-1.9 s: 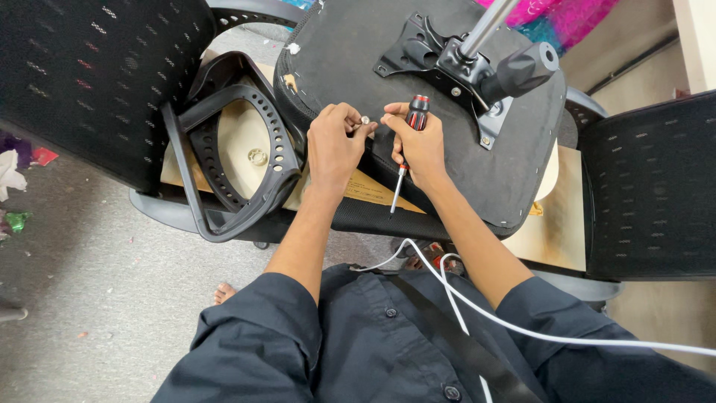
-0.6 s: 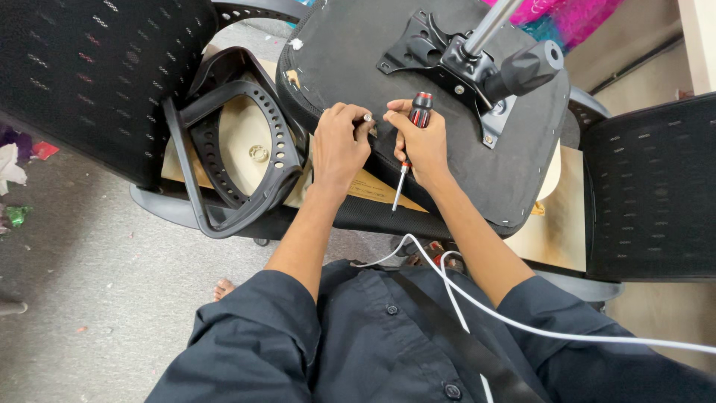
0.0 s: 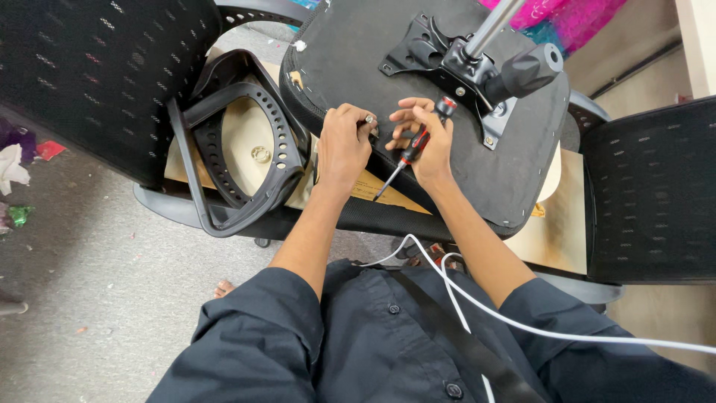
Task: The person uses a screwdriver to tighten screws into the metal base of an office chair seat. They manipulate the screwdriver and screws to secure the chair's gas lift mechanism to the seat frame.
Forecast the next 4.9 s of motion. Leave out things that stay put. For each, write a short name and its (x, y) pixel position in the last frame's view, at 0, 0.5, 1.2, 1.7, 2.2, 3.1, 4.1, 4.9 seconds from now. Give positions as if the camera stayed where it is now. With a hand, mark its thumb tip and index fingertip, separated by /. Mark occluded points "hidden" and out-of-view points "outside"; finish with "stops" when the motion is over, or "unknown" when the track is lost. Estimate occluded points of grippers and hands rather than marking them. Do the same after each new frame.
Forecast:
red and black screwdriver: (415, 147) (425, 132) (430, 67) (421, 58) (424, 63) (408, 50) (407, 56) (401, 50)
right hand: (420, 108)/(405, 105) (460, 93)/(438, 117) (445, 23)/(440, 53) (410, 63)/(419, 31) (396, 58)/(409, 54) (392, 68)/(399, 32) (384, 75)/(400, 52) (391, 78)/(394, 40)

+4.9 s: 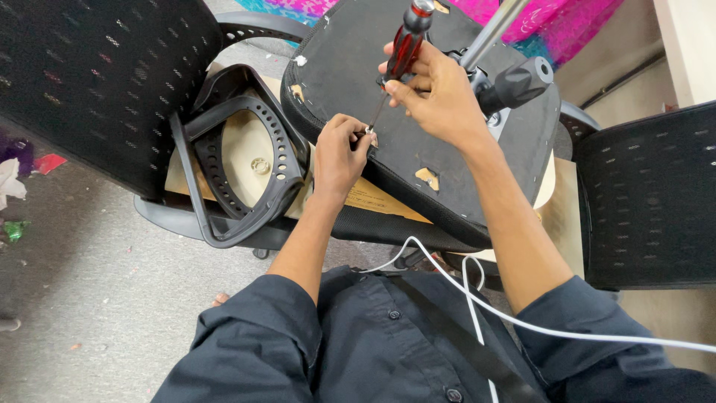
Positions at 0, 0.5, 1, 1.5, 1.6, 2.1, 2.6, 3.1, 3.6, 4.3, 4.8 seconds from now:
right hand: (389, 90)/(392, 54) (383, 90)/(383, 62) (383, 91)/(388, 58) (380, 87)/(402, 72) (384, 86)/(397, 59) (377, 90)/(396, 77) (373, 94)/(403, 74) (378, 97)/(399, 72) (380, 96)/(398, 68) (374, 91)/(404, 70) (384, 96)/(406, 76)

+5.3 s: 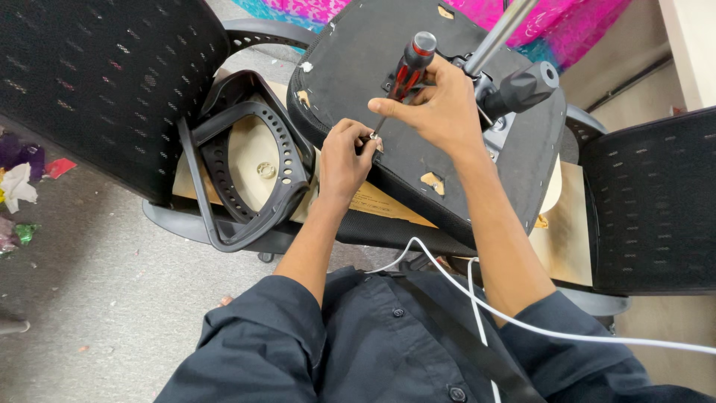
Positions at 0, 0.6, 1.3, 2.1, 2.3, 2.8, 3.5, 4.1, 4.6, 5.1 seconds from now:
right hand: (374, 106)/(400, 82) (375, 101)/(406, 85) (382, 102)/(414, 93) (393, 90)/(402, 64) (383, 95)/(397, 78) (391, 91)/(395, 56) (389, 94)/(397, 63) (392, 98)/(398, 69) (391, 93)/(402, 61) (388, 92)/(395, 68)

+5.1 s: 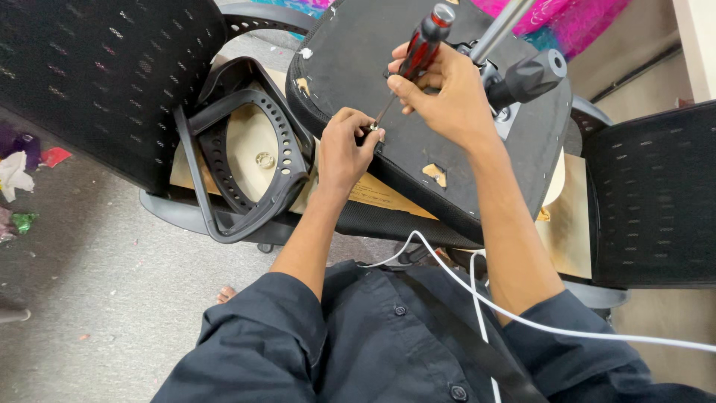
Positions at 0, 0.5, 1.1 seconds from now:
right hand: (391, 82)/(399, 57) (391, 82)/(415, 47) (391, 84)/(404, 54)

